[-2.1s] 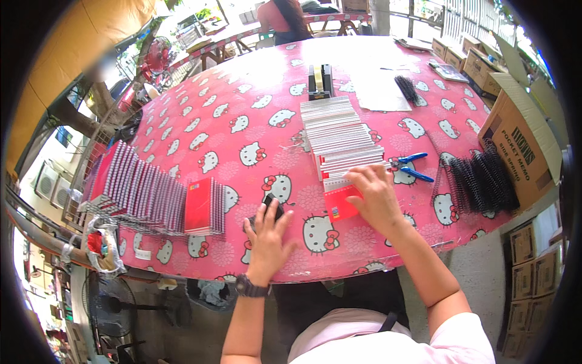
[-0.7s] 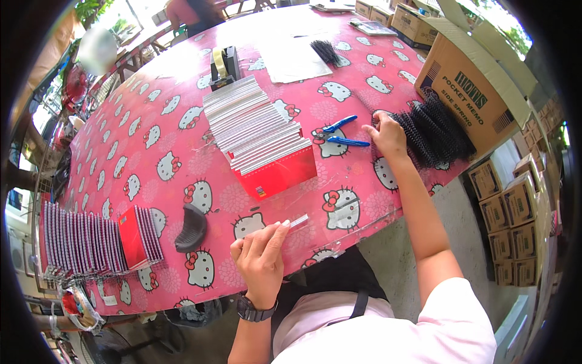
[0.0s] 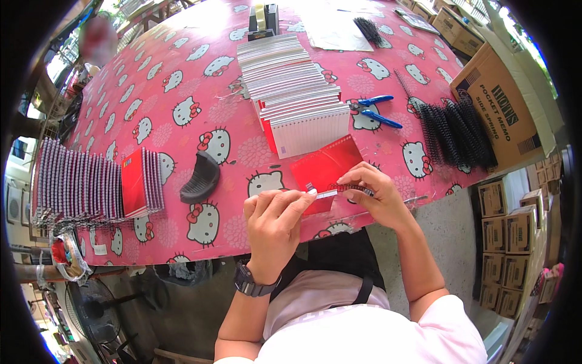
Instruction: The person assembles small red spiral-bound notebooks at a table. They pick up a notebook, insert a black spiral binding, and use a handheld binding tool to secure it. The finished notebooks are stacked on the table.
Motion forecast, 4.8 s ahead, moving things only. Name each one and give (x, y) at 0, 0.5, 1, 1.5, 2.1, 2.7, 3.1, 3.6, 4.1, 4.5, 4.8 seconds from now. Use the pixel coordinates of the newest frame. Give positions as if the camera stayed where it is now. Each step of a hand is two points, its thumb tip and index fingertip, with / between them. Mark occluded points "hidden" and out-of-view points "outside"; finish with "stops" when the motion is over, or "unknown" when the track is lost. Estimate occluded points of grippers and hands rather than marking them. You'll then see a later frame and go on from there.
red pocket notebook: (300, 199) (303, 203) (298, 206) (300, 213) (303, 214) (292, 209) (296, 222) (293, 222) (283, 209) (292, 209) (302, 209)
black spiral coil: (355, 189) (357, 187) (360, 194) (365, 215) (371, 224) (356, 213) (355, 224) (350, 229) (362, 220) (343, 215) (346, 212)
black handheld binding tool: (202, 177) (202, 177) (202, 177) (202, 177) (206, 180) (373, 167) (349, 204) (342, 205) (329, 201) (323, 192) (322, 197)
left hand: (300, 205)/(310, 194) (301, 206)/(310, 197) (313, 211)/(316, 197) (342, 221)/(335, 203) (337, 223)/(334, 209) (325, 219)/(319, 203) (310, 226)/(308, 215) (306, 227)/(299, 197) (273, 209)/(258, 194) (279, 207)/(270, 198) (285, 205)/(276, 195)
right hand: (346, 192)/(341, 181) (352, 198)/(352, 188) (353, 197)/(340, 179) (253, 179)/(242, 146) (215, 195)/(212, 167) (360, 185)/(373, 153) (361, 222)/(334, 205) (344, 220)/(324, 206) (342, 210)/(312, 199) (336, 198)/(316, 187) (331, 202)/(311, 190)

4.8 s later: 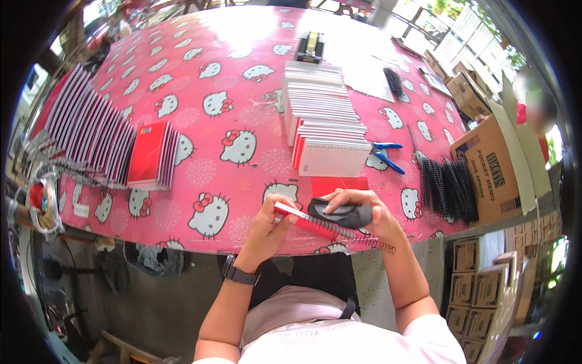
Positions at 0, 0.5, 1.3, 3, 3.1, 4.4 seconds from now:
red pocket notebook: (311, 224) (309, 223) (322, 224) (117, 152) (119, 153) (132, 149)
red pocket notebook: (338, 187) (338, 187) (338, 187) (340, 195) (340, 196) (319, 203)
black spiral coil: (350, 235) (340, 230) (327, 218) (121, 150) (124, 150) (134, 149)
black handheld binding tool: (341, 214) (325, 208) (362, 184) (400, 192) stops
left hand: (297, 216)/(290, 206) (299, 215)/(291, 205) (289, 207)/(293, 198) (122, 175)/(116, 172) (124, 174)/(118, 172) (311, 207)/(299, 168)
right hand: (348, 220)/(327, 207) (338, 212)/(318, 200) (358, 204)/(359, 176) (347, 200)/(355, 179) (347, 201)/(355, 180) (342, 201)/(349, 181)

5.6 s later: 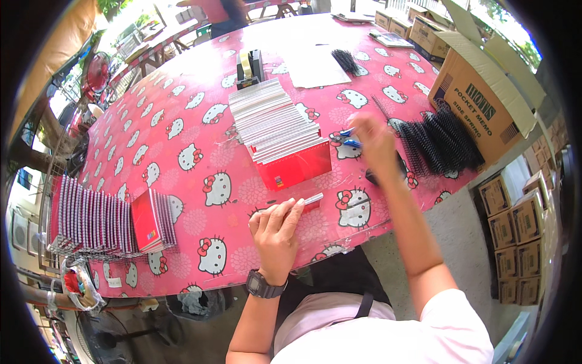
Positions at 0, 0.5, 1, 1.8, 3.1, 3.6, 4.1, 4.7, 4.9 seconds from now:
red pocket notebook: (293, 207) (292, 215) (299, 223) (294, 229) (293, 237) (297, 229) (285, 230) (305, 227) (309, 225)
black spiral coil: (382, 109) (394, 99) (356, 206) (349, 222) (351, 240) (350, 227) (308, 233) (325, 224) (329, 218)
black handheld binding tool: (389, 170) (389, 170) (389, 170) (389, 170) (334, 221) (329, 207) (318, 212) (312, 213) (309, 205)
left hand: (289, 217)/(302, 201) (294, 224)/(302, 209) (301, 229)/(309, 217) (323, 227)/(319, 213) (313, 240)/(307, 232) (312, 233)/(299, 199) (284, 226)/(248, 190) (287, 225)/(279, 215) (285, 222)/(279, 210)
right hand: (354, 125)/(352, 122) (387, 90)/(381, 76) (352, 213)/(342, 201) (343, 220)/(329, 194) (350, 232)/(327, 220) (339, 215)/(323, 209) (324, 217)/(313, 210) (324, 199)/(310, 204) (321, 194)/(304, 201)

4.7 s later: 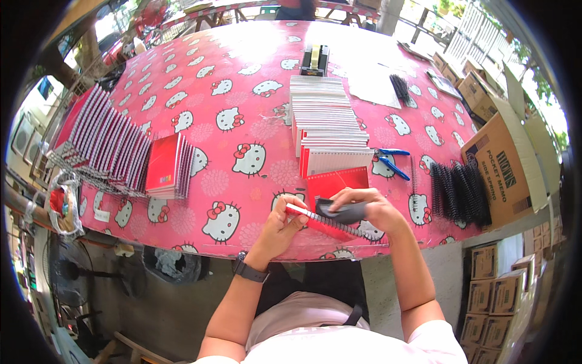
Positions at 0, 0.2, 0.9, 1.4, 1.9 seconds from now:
red pocket notebook: (323, 224) (328, 223) (330, 221) (337, 223) (320, 228)
black spiral coil: (344, 227) (350, 222) (332, 215) (348, 219) (322, 225)
black handheld binding tool: (341, 211) (342, 203) (348, 182) (387, 196) (387, 196)
left hand: (307, 216)/(302, 205) (306, 213)/(304, 199) (301, 211)/(306, 198) (319, 221)/(317, 212) (322, 228)/(318, 219)
right hand: (357, 202)/(336, 203) (357, 197)/(333, 199) (352, 196)/(350, 180) (343, 223)/(349, 198) (319, 230)/(328, 214)

